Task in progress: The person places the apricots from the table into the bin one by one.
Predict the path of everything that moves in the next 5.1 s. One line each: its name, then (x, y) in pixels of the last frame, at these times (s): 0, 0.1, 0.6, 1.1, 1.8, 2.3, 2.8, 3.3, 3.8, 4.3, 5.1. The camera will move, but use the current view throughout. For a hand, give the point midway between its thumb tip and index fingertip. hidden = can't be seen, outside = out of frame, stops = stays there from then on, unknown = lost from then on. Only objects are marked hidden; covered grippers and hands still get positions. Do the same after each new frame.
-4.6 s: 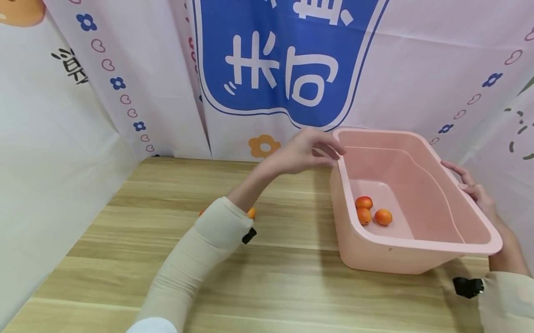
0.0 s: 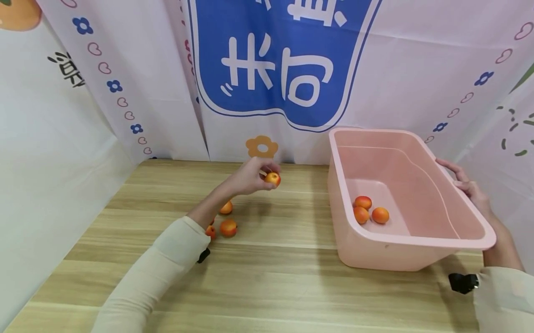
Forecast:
orange-red apricot: (272, 179) (274, 178) (285, 173) (302, 169) (334, 154) (359, 155) (376, 161) (385, 168) (390, 172) (386, 176) (381, 185)
left hand: (271, 181) (272, 180) (284, 173) (300, 167) (332, 153) (357, 154) (377, 162) (387, 169) (393, 172) (390, 174) (385, 186)

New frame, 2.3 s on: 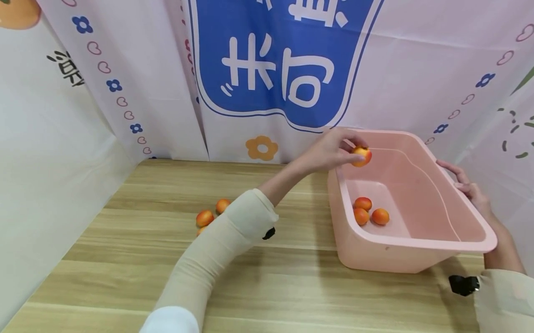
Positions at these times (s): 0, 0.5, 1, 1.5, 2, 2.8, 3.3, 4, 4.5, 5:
orange-red apricot: (360, 156) (376, 163) (386, 170) (389, 174) (386, 178) (381, 187) (374, 191) (379, 185) stops
left hand: (358, 155) (378, 163) (388, 171) (393, 174) (390, 176) (385, 187) (382, 192) (382, 189) (381, 178) (360, 158)

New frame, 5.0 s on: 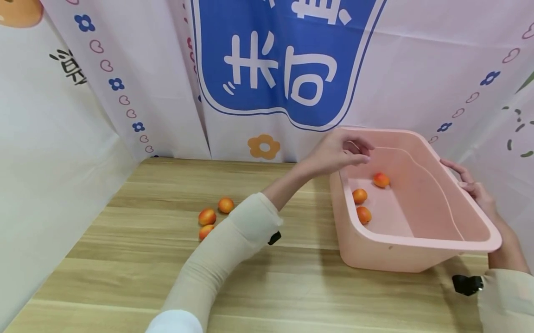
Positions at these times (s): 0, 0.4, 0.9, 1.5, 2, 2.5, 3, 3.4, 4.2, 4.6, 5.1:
orange-red apricot: (225, 205) (225, 205) (225, 205) (225, 205) (225, 205) (225, 205) (227, 205) (230, 203) (234, 195) (241, 186) (258, 179)
left hand: (363, 157) (330, 160) (295, 166) (260, 170) (236, 182) (223, 198) (222, 204) (224, 202) (230, 195) (239, 186) (254, 180)

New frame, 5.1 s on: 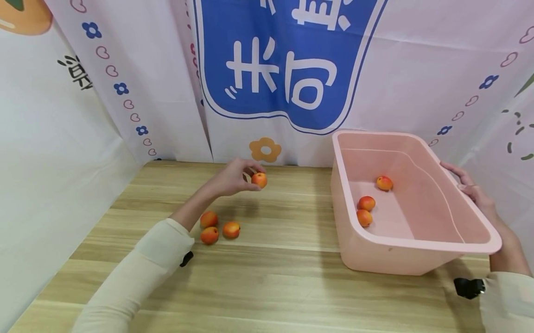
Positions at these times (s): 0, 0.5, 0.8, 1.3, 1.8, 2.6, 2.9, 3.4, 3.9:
orange-red apricot: (259, 180) (275, 169) (290, 164) (311, 159) (337, 156) (369, 162) (376, 165) (382, 166) (390, 175)
left hand: (256, 182) (273, 172) (286, 165) (309, 161) (335, 158) (368, 163) (377, 167) (382, 168) (391, 177)

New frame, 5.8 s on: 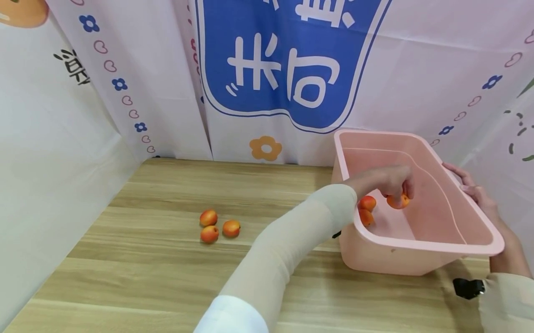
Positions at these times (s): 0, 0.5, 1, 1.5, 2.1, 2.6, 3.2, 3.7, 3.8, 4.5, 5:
orange-red apricot: (398, 200) (396, 203) (370, 183) stops
left hand: (399, 202) (397, 206) (399, 204) (390, 188) (339, 161) (298, 172) (257, 187) (226, 200) (222, 202) (210, 212) (212, 209)

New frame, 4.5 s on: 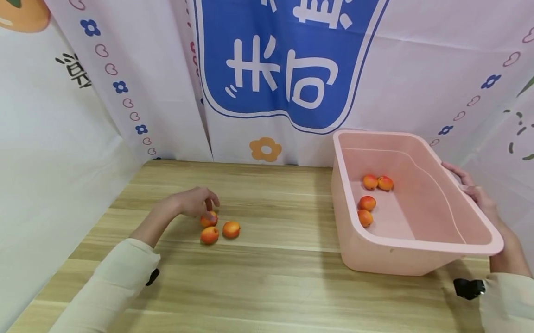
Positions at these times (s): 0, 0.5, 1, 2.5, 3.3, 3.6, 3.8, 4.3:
orange-red apricot: (209, 218) (212, 215) (239, 198) (346, 168) (390, 181) (394, 182) (397, 184) (395, 179)
left hand: (210, 213) (212, 210) (236, 198) (343, 169) (387, 183) (390, 184) (392, 185) (391, 180)

